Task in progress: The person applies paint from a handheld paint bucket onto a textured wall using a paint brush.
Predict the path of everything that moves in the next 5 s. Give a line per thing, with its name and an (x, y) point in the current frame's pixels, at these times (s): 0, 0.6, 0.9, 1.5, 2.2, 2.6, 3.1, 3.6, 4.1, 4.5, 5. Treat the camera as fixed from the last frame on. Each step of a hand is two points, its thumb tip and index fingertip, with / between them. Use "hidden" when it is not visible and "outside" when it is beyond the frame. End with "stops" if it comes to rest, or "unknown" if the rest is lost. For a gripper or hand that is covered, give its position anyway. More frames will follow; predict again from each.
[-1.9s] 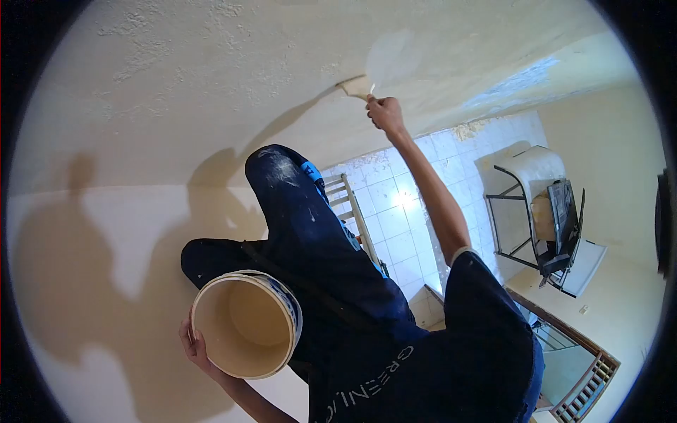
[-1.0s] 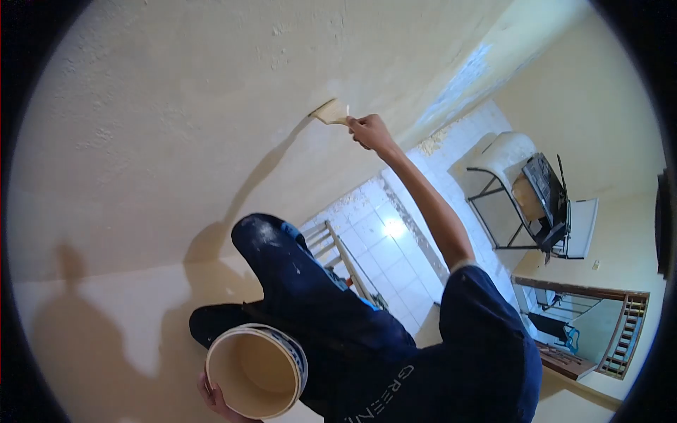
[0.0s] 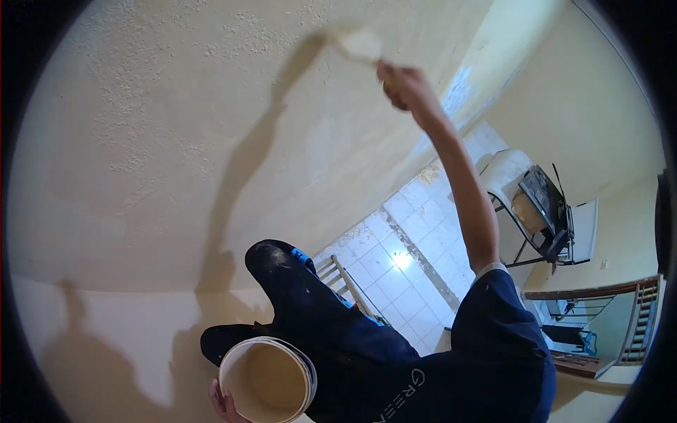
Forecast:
white paint bucket: (267, 381) (268, 382) (270, 371) (267, 370) (267, 369) (265, 374) (281, 390) (270, 379) (262, 388) (259, 393) (259, 381)
wide paint brush: (362, 48) (344, 164) (362, 22) (354, 147) hidden (331, 161) (331, 211) (267, 256) (275, 371) (275, 370) (270, 368)
left hand: (223, 392)/(220, 379) (230, 394)/(225, 381) (233, 389)/(232, 378) (230, 390)/(222, 378) (233, 393)/(227, 382) (233, 400)/(223, 387) (250, 406)/(241, 397) (245, 389)/(237, 386) (240, 389)/(233, 385) (240, 394)/(232, 390) (238, 379)/(228, 372)
right hand: (382, 61)/(381, 81) (349, 167)/(353, 182) (384, 32)/(382, 56) (361, 141)/(370, 159) unknown

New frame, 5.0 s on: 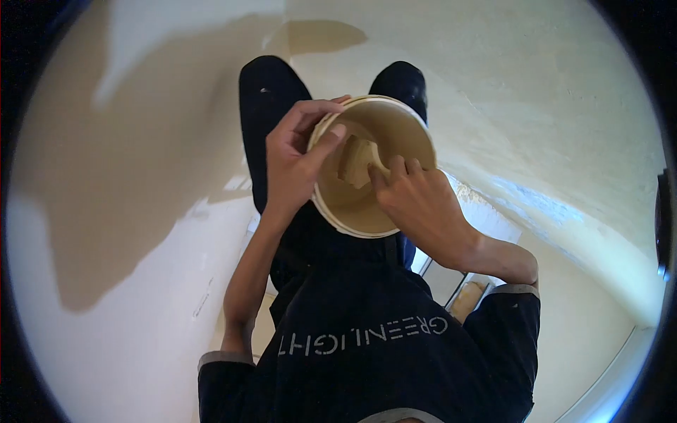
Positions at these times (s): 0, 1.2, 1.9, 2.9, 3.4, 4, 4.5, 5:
white paint bucket: (371, 166) (368, 179) (366, 178) (394, 176) (410, 165) (407, 167) (415, 156) (416, 159)
wide paint brush: (364, 163) (322, 168) (320, 170) (370, 164) (366, 157) (420, 171) (466, 158) (457, 144)
left hand: (342, 131)/(341, 110) (325, 118)/(325, 103) (326, 125)/(322, 103) (340, 123)/(338, 110) (369, 111)/(364, 94) (364, 116)/(362, 98) (369, 104)/(368, 89) (370, 119)/(371, 88)
right hand: (404, 194)/(385, 168) (341, 187)/(346, 190) (346, 191)/(351, 190) (401, 181)/(396, 178) (388, 167)/(392, 166) (469, 187)/(461, 162) (508, 174)/(487, 182) (497, 174)/(481, 175)

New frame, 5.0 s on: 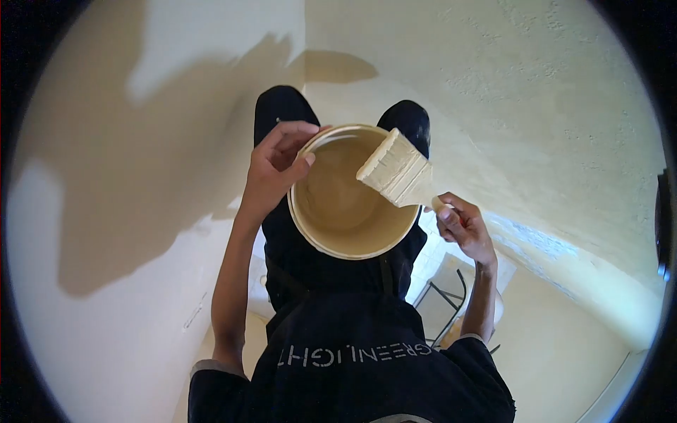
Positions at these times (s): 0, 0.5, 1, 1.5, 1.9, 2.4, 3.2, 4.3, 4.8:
white paint bucket: (354, 191) (365, 190) (354, 207) (352, 198) stops
wide paint brush: (406, 178) (396, 199) (411, 188) outside outside hidden outside outside outside
left hand: (313, 157)/(315, 130) (326, 154)/(329, 129) (314, 162)/(337, 138) (309, 153)/(329, 132) stops
right hand: (444, 206)/(432, 207) (426, 227)/(425, 243) (432, 238)/(413, 241) (468, 5)/(441, 3) outside unknown

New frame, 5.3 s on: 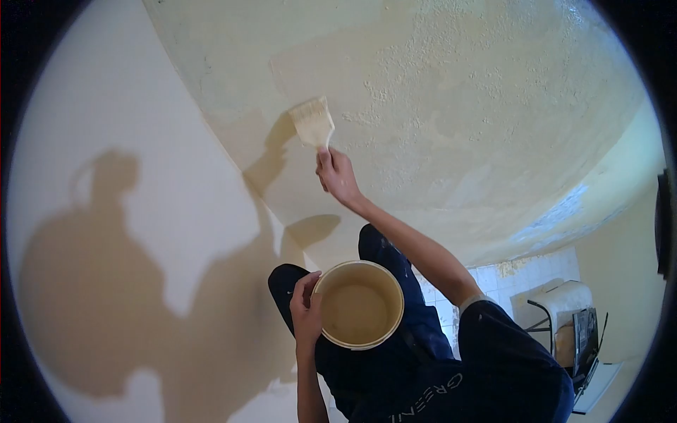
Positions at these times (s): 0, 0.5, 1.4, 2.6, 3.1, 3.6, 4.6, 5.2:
wide paint brush: (314, 126) (311, 159) (275, 125) (291, 138) (279, 116) (270, 115) (305, 184) (296, 163)
right hand: (321, 147)/(321, 167) (320, 175)/(324, 192) (283, 152)/(285, 150) (293, 156)/(295, 170) (282, 137)/(287, 154) (274, 137)/(278, 153) (302, 192)/(301, 203) (297, 178)/(300, 191)

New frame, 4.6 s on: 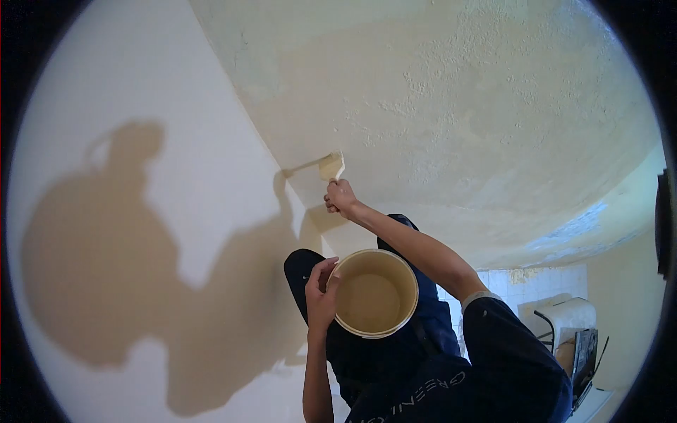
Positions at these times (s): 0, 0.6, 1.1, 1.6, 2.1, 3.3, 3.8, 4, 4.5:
wide paint brush: (332, 169) (324, 147) (301, 35) (355, 163) (371, 95) (406, 73) (411, 83) (423, 36) (460, 8)
right hand: (328, 177)/(326, 188) (325, 162)/(326, 175) (304, 47)/(300, 77) (355, 169)/(359, 187) (377, 117)/(376, 141) (409, 95)/(404, 120) (415, 104)/(409, 130) (429, 56)/(424, 83) (464, 36)/(456, 63)

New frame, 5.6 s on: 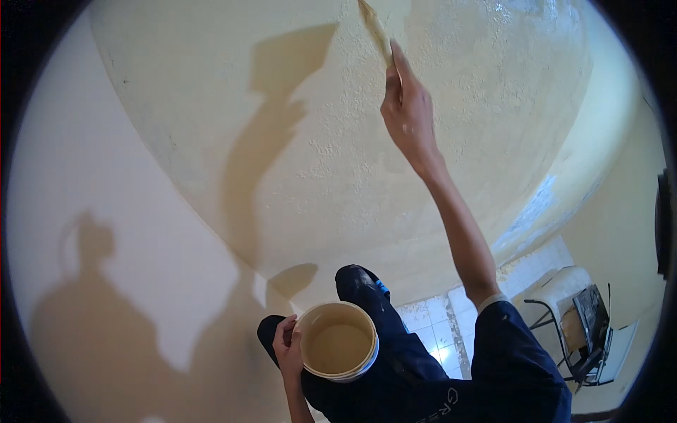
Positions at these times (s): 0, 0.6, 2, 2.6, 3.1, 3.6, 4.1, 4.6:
white paint bucket: (336, 342) (338, 339) (339, 342) (333, 343) (324, 355) stops
wide paint brush: (378, 34) (372, 97) (378, 172) (336, 292) (334, 344) (331, 350) stops
left hand: (298, 328)/(295, 318) (299, 326)/(297, 315) (303, 330)/(300, 319) (301, 334)/(298, 322) (294, 345)/(296, 339) stops
right hand: (390, 73)/(391, 54) (388, 134)/(381, 101) (396, 192)/(382, 178) (362, 293)/(357, 279) (357, 341)/(347, 336) (355, 346)/(342, 343) (356, 352)/(353, 351) (354, 353)/(352, 352)

